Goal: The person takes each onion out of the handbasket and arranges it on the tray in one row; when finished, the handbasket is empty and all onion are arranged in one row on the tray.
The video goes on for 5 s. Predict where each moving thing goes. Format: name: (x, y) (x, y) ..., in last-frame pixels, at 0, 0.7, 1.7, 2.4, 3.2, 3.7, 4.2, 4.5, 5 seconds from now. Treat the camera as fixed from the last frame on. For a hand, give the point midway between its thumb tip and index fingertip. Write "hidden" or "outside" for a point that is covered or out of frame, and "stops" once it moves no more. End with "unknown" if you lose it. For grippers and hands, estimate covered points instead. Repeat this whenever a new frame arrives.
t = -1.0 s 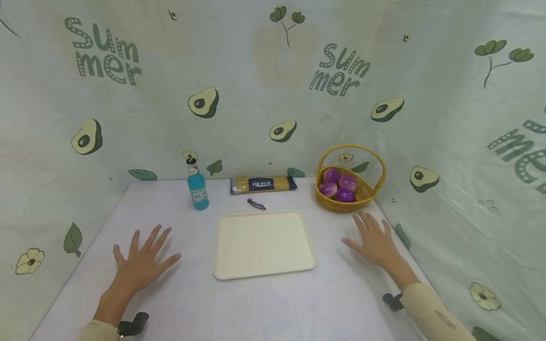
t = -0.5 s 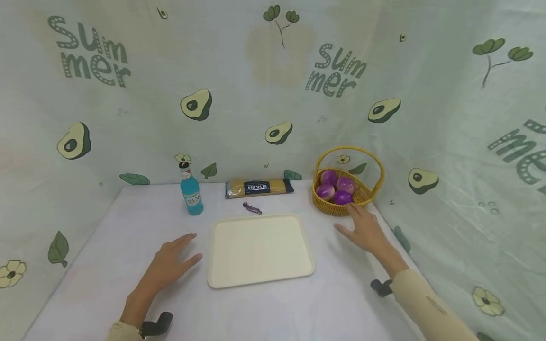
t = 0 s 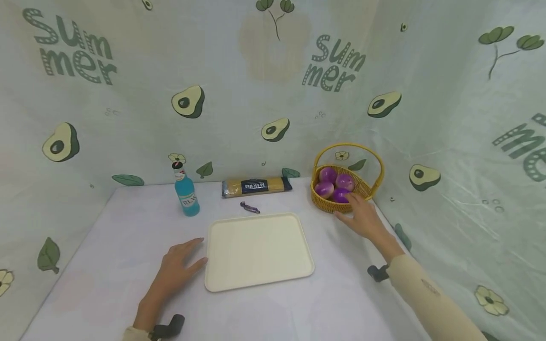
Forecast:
right hand: (344, 205) (343, 193) (333, 188) (328, 186) (326, 186) (326, 186) (330, 185) stops

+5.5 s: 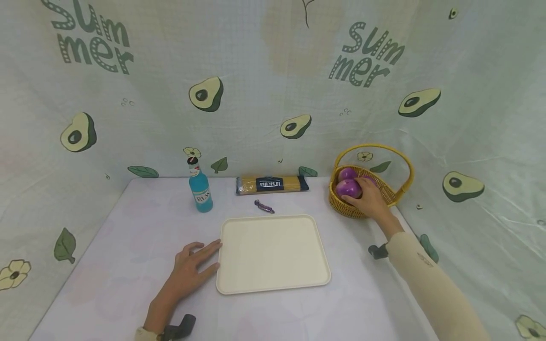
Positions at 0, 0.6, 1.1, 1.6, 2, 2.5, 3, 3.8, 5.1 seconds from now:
purple and white onion: (347, 189) (347, 190) (346, 191) (345, 192) (344, 193) (343, 193) (340, 195) (331, 198) (318, 203)
right hand: (354, 188) (353, 189) (353, 191) (351, 191) (350, 192) (348, 193) (344, 195) (336, 200) (323, 205)

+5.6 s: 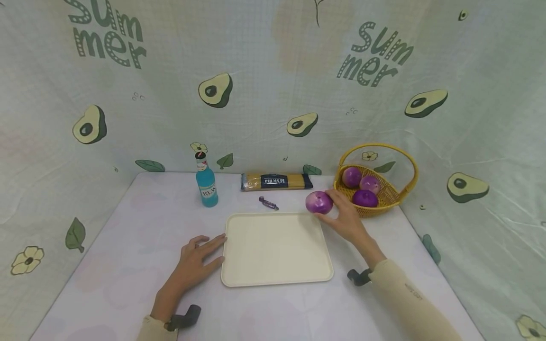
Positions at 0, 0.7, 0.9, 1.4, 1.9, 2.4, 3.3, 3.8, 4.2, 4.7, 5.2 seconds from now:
purple and white onion: (319, 203) (312, 204) (310, 205) (306, 207) (301, 208) (295, 211) (281, 213) (273, 214) (268, 214) (257, 216) (251, 215)
right hand: (323, 205) (316, 206) (314, 207) (309, 209) (304, 210) (298, 213) (283, 216) (274, 217) (269, 216) (259, 217) (252, 217)

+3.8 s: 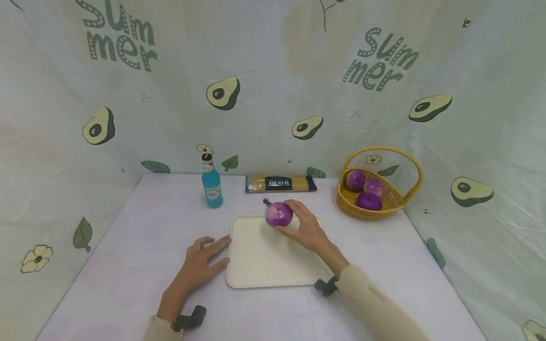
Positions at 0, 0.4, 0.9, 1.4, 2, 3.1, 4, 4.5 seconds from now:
purple and white onion: (279, 215) (273, 215) (263, 217) (257, 216) (251, 219) (245, 222) stops
right hand: (280, 218) (274, 218) (264, 218) (258, 218) (252, 220) (246, 223) (248, 223) (259, 222)

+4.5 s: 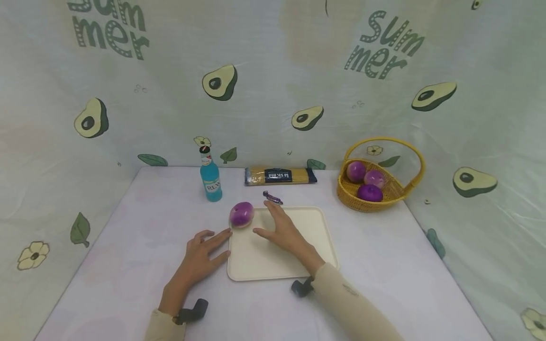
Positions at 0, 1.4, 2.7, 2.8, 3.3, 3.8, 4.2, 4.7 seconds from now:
right hand: (259, 216) (312, 208) (335, 200) (336, 200) (345, 198) (352, 197) (356, 196) (361, 193)

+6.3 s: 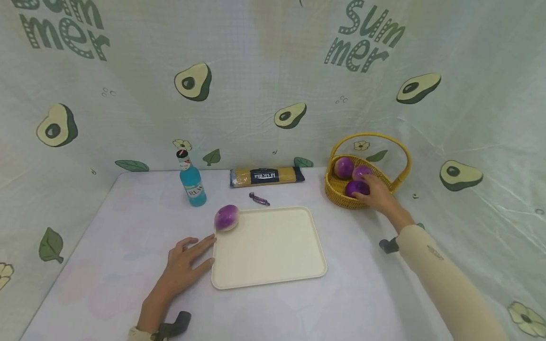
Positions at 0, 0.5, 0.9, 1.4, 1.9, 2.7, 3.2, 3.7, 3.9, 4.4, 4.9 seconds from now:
dark purple onion: (357, 189) (356, 190) (354, 189) (354, 190) (354, 187) (357, 183) (357, 183) (356, 185) (354, 186) (349, 186) (346, 186)
right hand: (362, 185) (361, 185) (359, 187) (358, 189) (359, 186) (360, 181) (359, 181) (358, 183) (356, 183) (353, 185) (350, 184)

